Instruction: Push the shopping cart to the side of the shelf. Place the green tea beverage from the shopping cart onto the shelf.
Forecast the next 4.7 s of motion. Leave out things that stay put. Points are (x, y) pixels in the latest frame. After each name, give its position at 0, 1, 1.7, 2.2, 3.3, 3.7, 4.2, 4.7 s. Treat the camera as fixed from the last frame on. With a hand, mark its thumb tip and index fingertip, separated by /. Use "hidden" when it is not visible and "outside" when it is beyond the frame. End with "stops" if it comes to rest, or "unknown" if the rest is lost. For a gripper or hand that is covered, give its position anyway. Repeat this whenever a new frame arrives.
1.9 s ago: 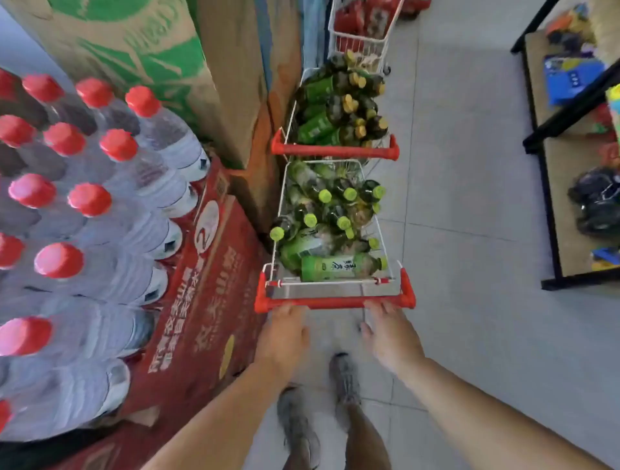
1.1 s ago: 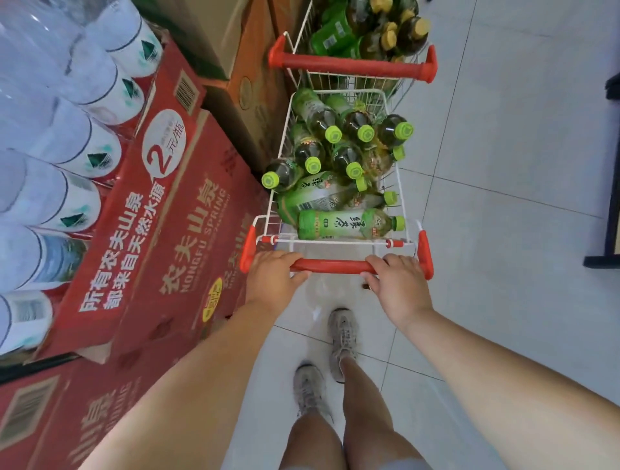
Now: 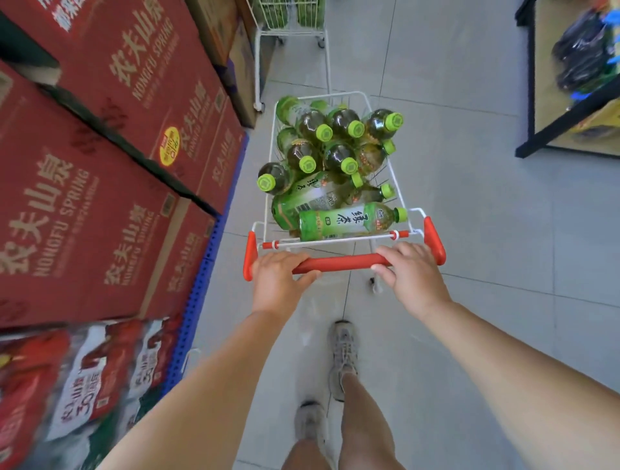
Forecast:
white shopping cart with red handle: (334, 189) outside outside outside outside outside outside outside
small green tea bottle: (298, 152) (298, 152) (298, 152) (298, 152) (298, 152) (298, 152) (298, 152) outside
small green tea bottle: (303, 118) (303, 118) (303, 118) (303, 118) (303, 118) (303, 118) (303, 118) outside
left hand: (317, 274)/(308, 262) outside outside outside unknown
right hand: (376, 270)/(382, 257) outside outside outside unknown

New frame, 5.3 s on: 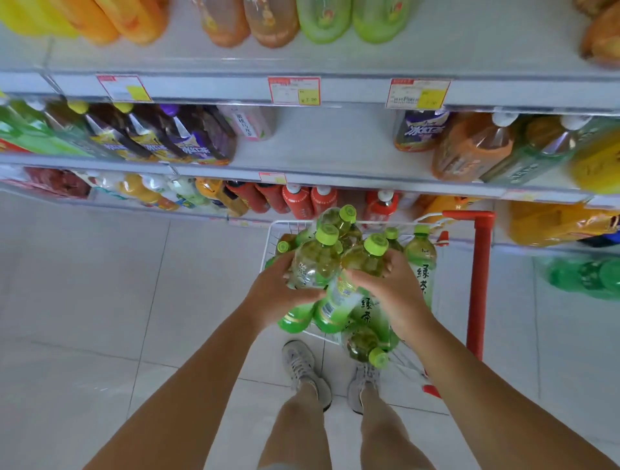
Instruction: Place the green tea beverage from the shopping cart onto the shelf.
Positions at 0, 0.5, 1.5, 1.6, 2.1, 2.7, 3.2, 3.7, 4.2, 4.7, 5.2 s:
small green tea bottle: (351, 283) (390, 171) outside outside outside outside outside outside outside stops
small green tea bottle: (310, 276) (321, 165) (355, 23) (354, 30) (356, 71) (342, 72) (338, 76) (338, 71) (379, 48) outside outside
left hand: (326, 297)/(312, 261) (337, 195)/(329, 155) (376, 30)/outside (378, 31)/outside (379, 55)/(377, 18) (362, 67)/(364, 21) (345, 61)/(354, 27) (350, 53)/(357, 19) (408, 35)/(381, 24) (421, 18)/(368, 8) (399, 2)/outside
right hand: (345, 275)/(365, 253) (387, 162)/(417, 129) outside outside outside outside outside outside (366, 123)/(387, 64) (469, 13)/outside outside

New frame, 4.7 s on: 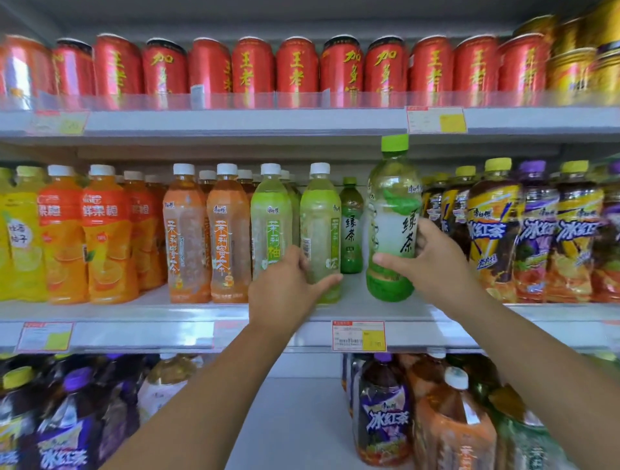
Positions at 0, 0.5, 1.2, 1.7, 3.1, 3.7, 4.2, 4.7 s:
small green tea bottle: (393, 221) (382, 230) (378, 225) stops
small green tea bottle: hidden hidden hidden hidden outside (417, 240) (377, 233) (371, 232)
small green tea bottle: hidden hidden hidden hidden outside (282, 303) (287, 287) (292, 292)
left hand: (342, 271)/(305, 268) (326, 268)/(302, 262) (326, 271)/(306, 266) (326, 276)/(313, 270) outside (300, 311)/(294, 275) (292, 271)/(296, 266) (296, 273)/(298, 278)
right hand: (373, 261)/(389, 226) (359, 262)/(383, 239) (370, 249)/(386, 235) (374, 243)/(384, 224) outside (414, 212)/(430, 210) (362, 197)/(384, 175) (353, 247)/(381, 209)

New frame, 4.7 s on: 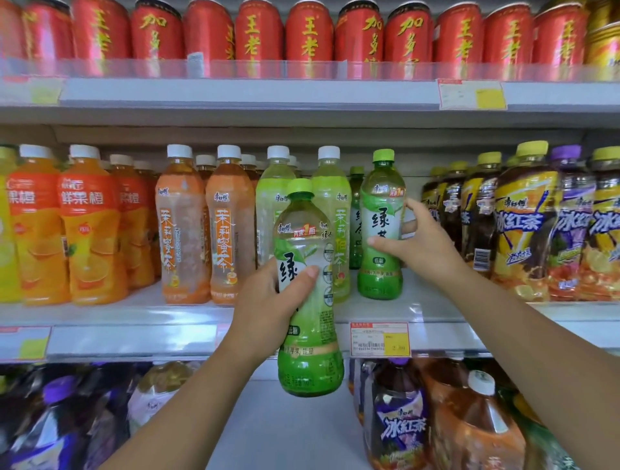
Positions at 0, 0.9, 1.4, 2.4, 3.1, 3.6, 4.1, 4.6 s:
small green tea bottle: (382, 225) (362, 219) (362, 228) stops
small green tea bottle: (306, 289) (305, 286) (325, 279) (406, 222) (403, 251) stops
left hand: (314, 268)/(312, 273) (312, 264)/(317, 264) (348, 266)/(337, 258) (357, 322)/(339, 303) (355, 325)/(340, 284) outside outside outside
right hand: (369, 239)/(398, 198) (351, 241)/(381, 225) (344, 310)/(343, 257) (392, 245)/(411, 222) (410, 237)/(415, 219) outside outside outside

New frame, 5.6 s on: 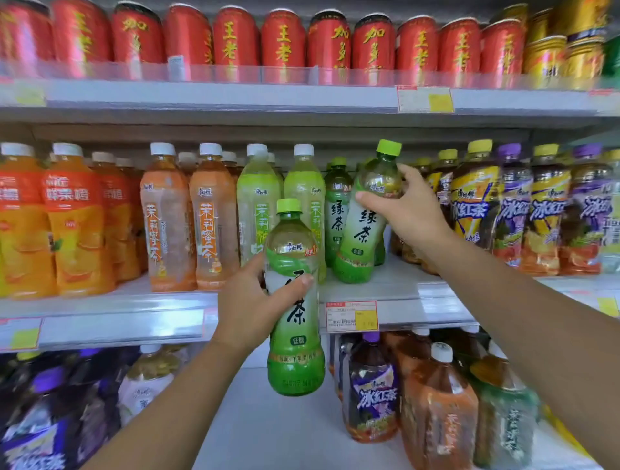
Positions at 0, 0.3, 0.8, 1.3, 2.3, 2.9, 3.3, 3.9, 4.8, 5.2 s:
small green tea bottle: (367, 213) (350, 216) (346, 214) stops
small green tea bottle: (294, 298) (294, 297) (293, 298) (290, 301) (393, 216) (383, 217) (382, 207) stops
left hand: (308, 276)/(299, 262) (308, 275)/(300, 258) (309, 279)/(301, 259) (314, 278)/(305, 262) (327, 301)/(316, 285) (327, 303)/(315, 284) (322, 303)/(312, 280) outside outside outside
right hand: (354, 195)/(382, 168) (334, 197)/(356, 176) (336, 232)/(358, 208) (340, 246)/(343, 218) (374, 231)/(396, 217) (382, 242)/(395, 220) (389, 239)/(406, 218) outside outside outside

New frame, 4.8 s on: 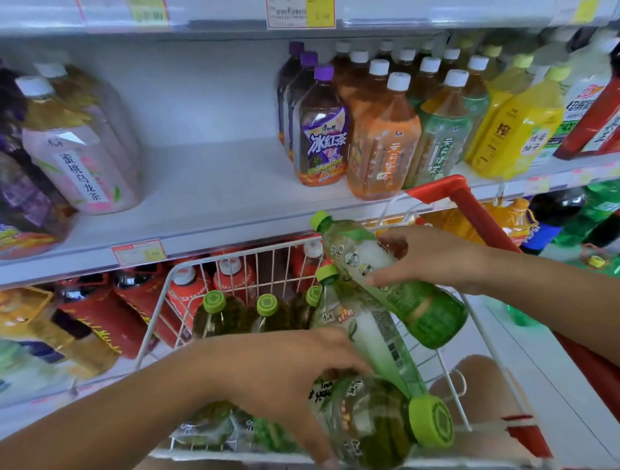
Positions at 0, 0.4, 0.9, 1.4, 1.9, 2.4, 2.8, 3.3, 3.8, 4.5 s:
small green tea bottle: (392, 281) (383, 281) (377, 122) outside outside outside stops
small green tea bottle: (354, 419) (307, 364) (229, 144) outside outside outside outside outside outside outside
large green tea bottle: (368, 334) (368, 334) (368, 334) hidden hidden hidden hidden hidden hidden (353, 353)
left hand: (342, 437)/(385, 376) (312, 375)/(336, 315) (246, 128)/(249, 99) outside outside outside outside outside outside (274, 267)/(282, 244)
right hand: (362, 280)/(365, 232) (372, 286)/(361, 247) (364, 153)/(368, 116) outside outside outside outside outside outside (293, 293)/(321, 289)

